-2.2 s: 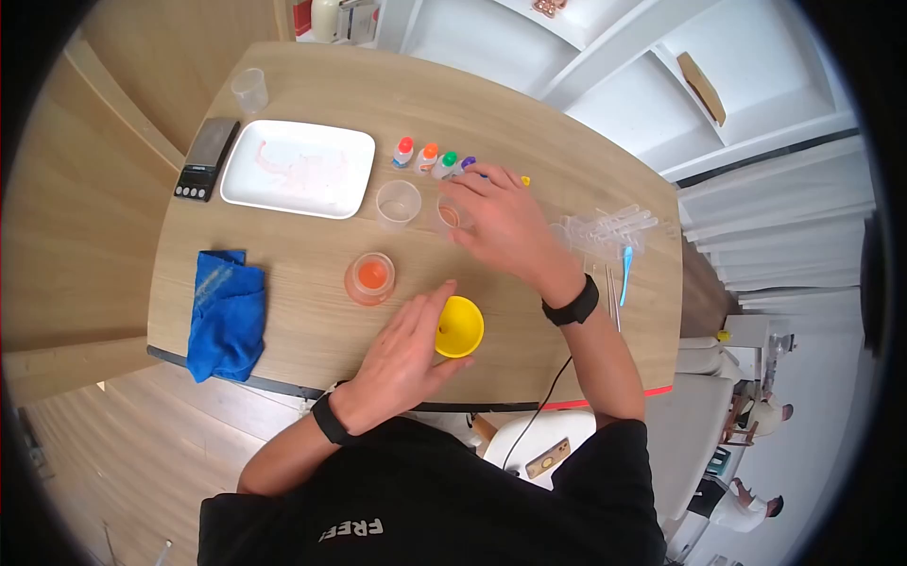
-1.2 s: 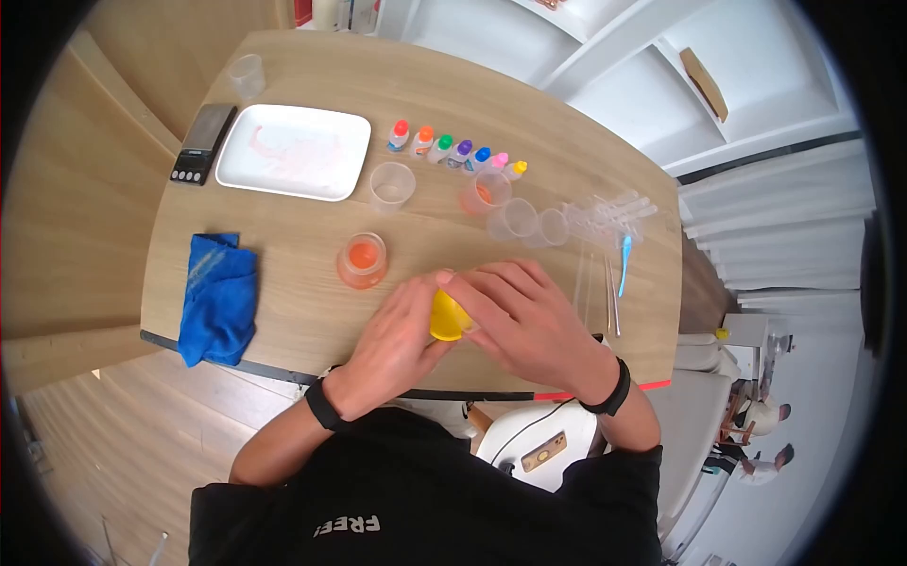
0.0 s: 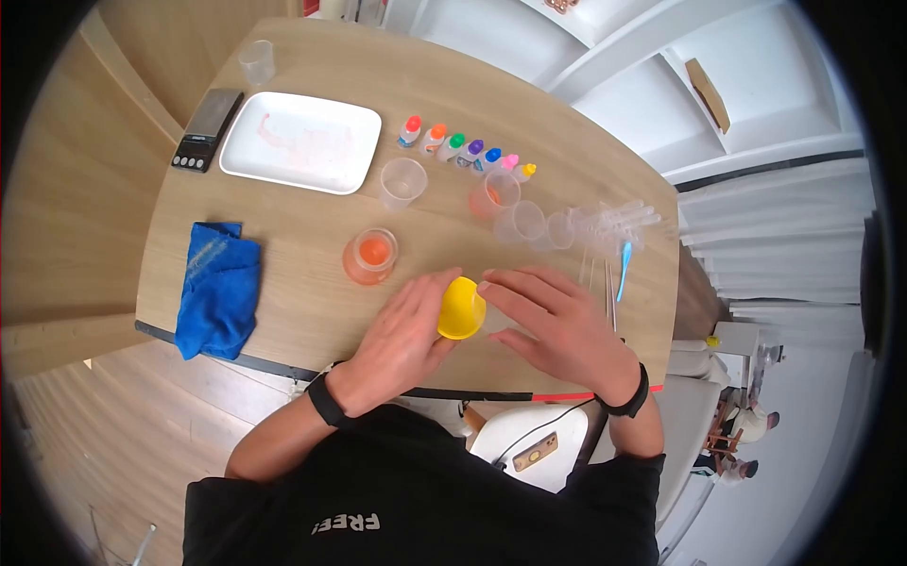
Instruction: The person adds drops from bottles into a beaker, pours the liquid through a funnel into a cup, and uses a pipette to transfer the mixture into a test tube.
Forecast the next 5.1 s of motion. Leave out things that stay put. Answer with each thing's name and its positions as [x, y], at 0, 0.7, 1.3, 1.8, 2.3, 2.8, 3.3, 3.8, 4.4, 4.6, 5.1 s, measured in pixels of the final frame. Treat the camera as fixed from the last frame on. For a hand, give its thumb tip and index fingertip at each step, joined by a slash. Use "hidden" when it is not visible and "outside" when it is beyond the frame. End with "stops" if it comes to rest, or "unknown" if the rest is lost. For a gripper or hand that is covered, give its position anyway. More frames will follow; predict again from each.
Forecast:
clear plastic cup: [495, 307] [448, 199] [442, 193] stops
clear plastic cup: [496, 194] [497, 195] [498, 196] [517, 254] [524, 303] [492, 307] [483, 304] [499, 305] [513, 224] [495, 207] [484, 207]
right hand: [501, 338]/[483, 289] [450, 218]/[450, 174] [496, 213]/[499, 200] [533, 282]/[539, 273] [523, 327]/[517, 282] [482, 342]/[472, 277] [484, 330]/[466, 289] [482, 350]/[460, 305] [510, 246]/[513, 186] [494, 225]/[492, 172] [508, 236]/[517, 180]

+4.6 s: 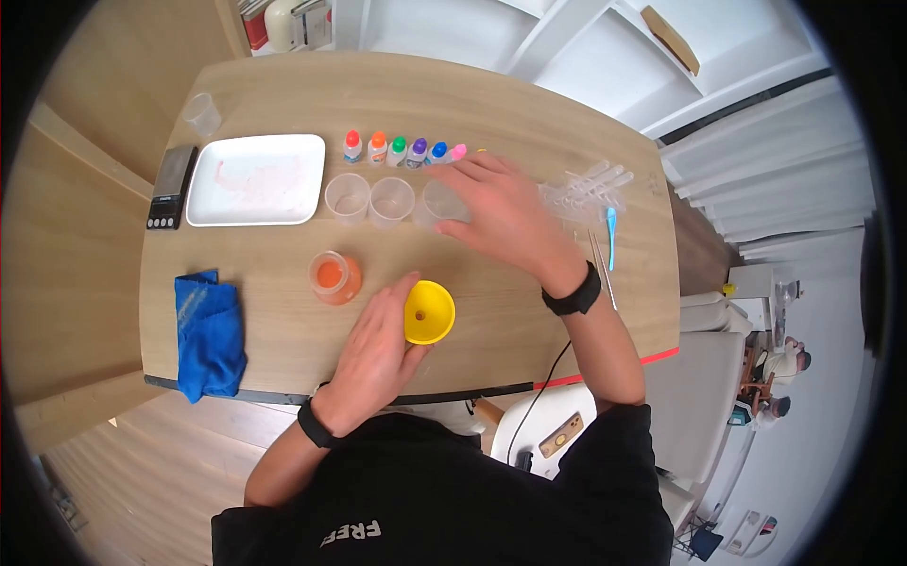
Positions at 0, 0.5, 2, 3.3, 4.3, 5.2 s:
yellow funnel: [427, 313] [427, 313] [422, 312] [441, 322] [330, 267] [350, 293]
glass beaker: hidden hidden hidden [405, 312] [313, 306] [437, 318]
left hand: [427, 340]/[415, 275] [425, 340]/[413, 275] [423, 340]/[389, 255] [422, 345]/[397, 261] [343, 306]/[288, 223] [345, 324]/[311, 242]
right hand: [447, 222]/[431, 169] [466, 229]/[460, 171] [498, 282]/[507, 210] [444, 364]/[445, 293] [339, 322]/[311, 226] [436, 346]/[428, 289]

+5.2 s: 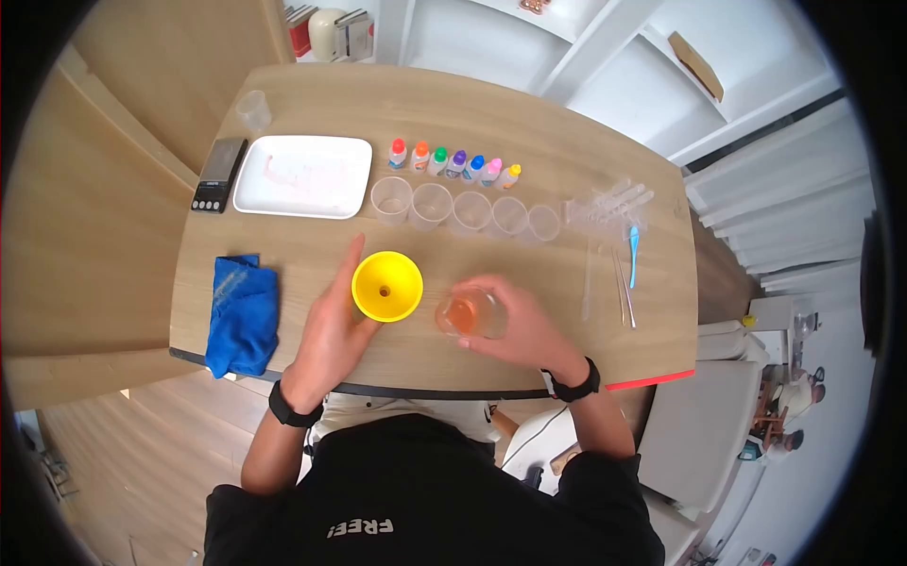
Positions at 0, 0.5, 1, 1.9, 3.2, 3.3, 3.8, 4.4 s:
yellow funnel: [387, 286] [449, 321] [457, 321] [456, 322] [453, 323] stops
glass beaker: [468, 314] [504, 320] [497, 311] [495, 317] [493, 310] [494, 310] [494, 305] [553, 311]
left hand: [380, 313]/[358, 232] [453, 357]/[426, 257] [473, 355]/[456, 277] stops
right hand: [464, 341]/[461, 287] [504, 346]/[493, 287] [516, 329]/[480, 278] [509, 331]/[466, 291] [501, 326]/[470, 303] [501, 327]/[468, 304] [498, 331]/[465, 309] [527, 343]/[562, 270]

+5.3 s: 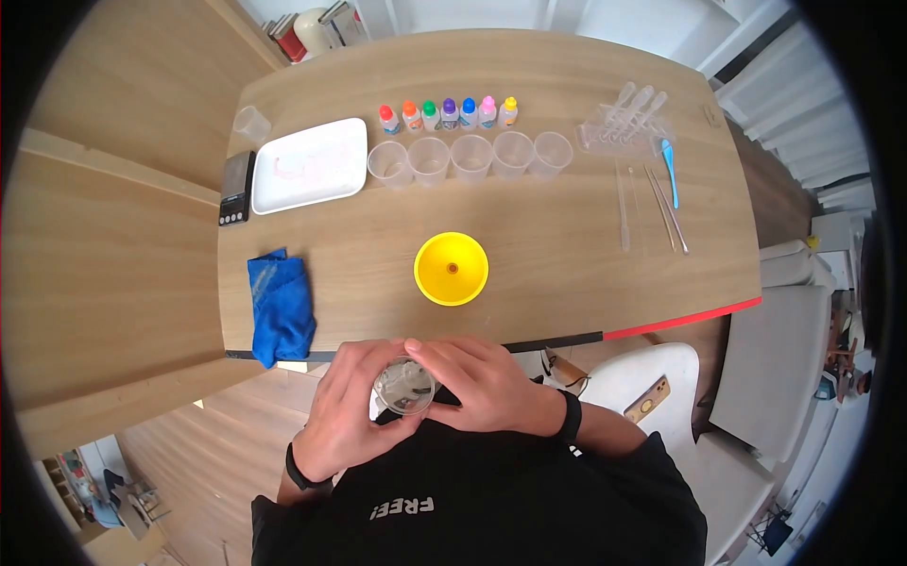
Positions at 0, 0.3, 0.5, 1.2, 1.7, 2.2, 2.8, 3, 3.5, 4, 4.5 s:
yellow funnel: [451, 269] [451, 269] [451, 269] [451, 269] [451, 269] [451, 269] [455, 265] [453, 270] [472, 264] [465, 270] [476, 272]
glass beaker: [404, 388] [363, 339] [341, 263] [348, 229] stops
left hand: [415, 405]/[403, 345] [377, 361]/[338, 290] [359, 280]/[318, 215] [324, 296]/[290, 246] [273, 353]/[277, 319] [269, 340]/[271, 320] [276, 355]/[279, 330] [275, 352]/[274, 336] [279, 356]/[270, 345] [342, 296]/[286, 232] [363, 253]/[314, 187]
right hand: [421, 408]/[402, 342] [434, 395]/[436, 341] [460, 376]/[461, 339] [472, 365]/[466, 347] [492, 323]/[487, 302] [458, 311]/[451, 234] [461, 296]/[440, 232] [459, 300]/[438, 236] [473, 302]/[475, 225] [467, 301]/[464, 232] [472, 304]/[471, 234]

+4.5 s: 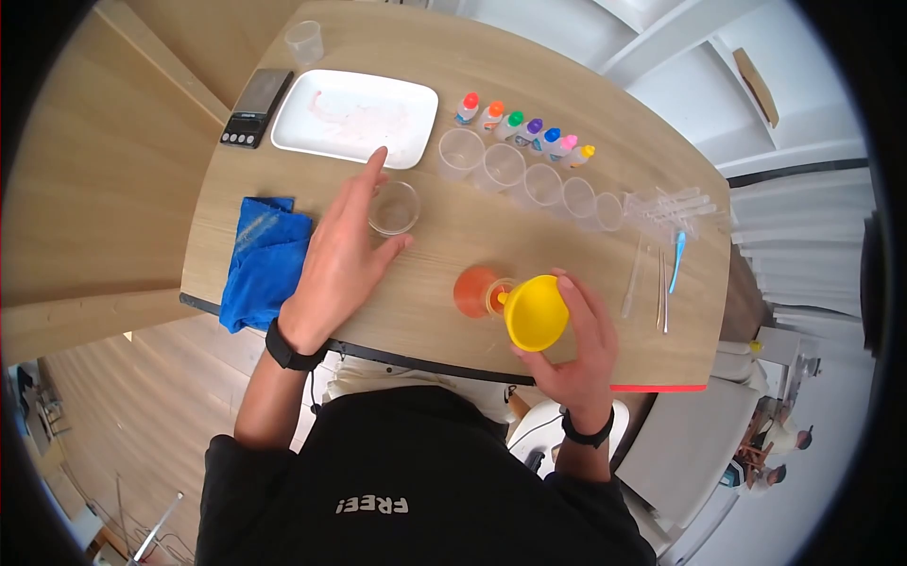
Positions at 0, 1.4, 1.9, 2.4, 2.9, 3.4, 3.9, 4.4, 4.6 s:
yellow funnel: [536, 313] [558, 289] [543, 305] [538, 322] [538, 321] [537, 306] [542, 306] [437, 300] [418, 289]
glass beaker: [393, 208] [386, 210] [377, 193] stops
clear plastic cup: [459, 153] [459, 153] [459, 153] [466, 157] [453, 167] [427, 250] [407, 288] [399, 276] [404, 278]
left hand: [403, 243]/[382, 148] [395, 238]/[388, 151] [420, 220]/[430, 119] [454, 185]/[487, 123] [449, 185]/[466, 129] [419, 269]/[423, 177] [376, 309]/[436, 248] [414, 311]/[398, 213] [410, 312]/[397, 213]
right hand: [513, 338]/[552, 278] [543, 326]/[584, 249] [527, 336]/[565, 268] [514, 349]/[559, 283] [514, 350]/[561, 284] [517, 333]/[563, 272] [518, 333]/[569, 271] [435, 333]/[453, 259] [421, 317]/[425, 250]

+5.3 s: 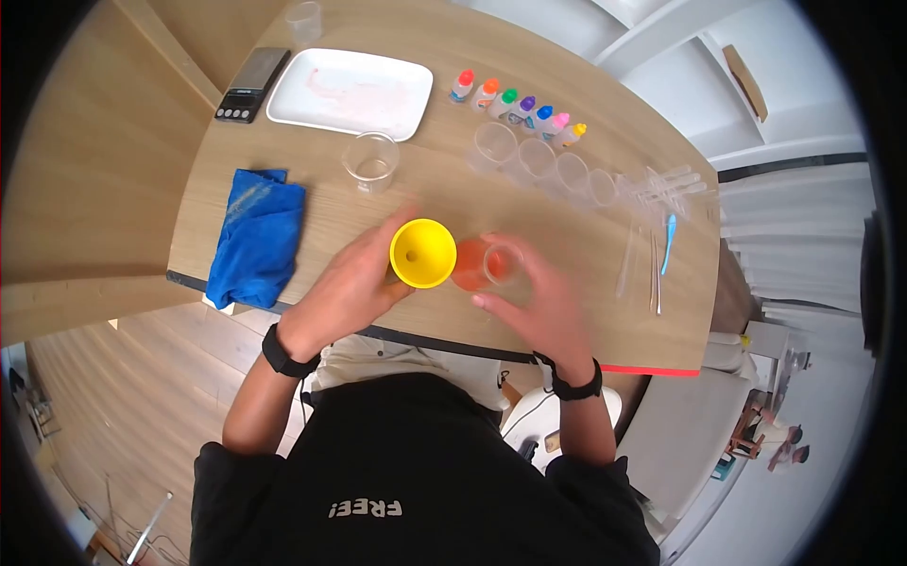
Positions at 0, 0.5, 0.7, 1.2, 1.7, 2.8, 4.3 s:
yellow funnel: [422, 253] [470, 233] [523, 220] [548, 201] [513, 244] [390, 244] [394, 157]
clear conical flask: [480, 265] [548, 250] [602, 228] [621, 204] [602, 211] [451, 165] [543, 220]
clear plastic cup: [418, 252] [434, 257] [473, 249] [504, 243] [463, 271] hidden [390, 247]
left hand: [416, 282]/[417, 208] [463, 288]/[461, 203] [502, 294]/[507, 195] [530, 286]/[538, 169] [492, 303]/[514, 168] [386, 270]/[383, 220] [387, 194]/[406, 115]
right hand: [475, 299]/[491, 235] [533, 273]/[540, 222] [585, 264]/[591, 191] [611, 241]/[613, 167] [586, 241]/[589, 177] [429, 184]/[433, 144] [530, 236]/[548, 195]

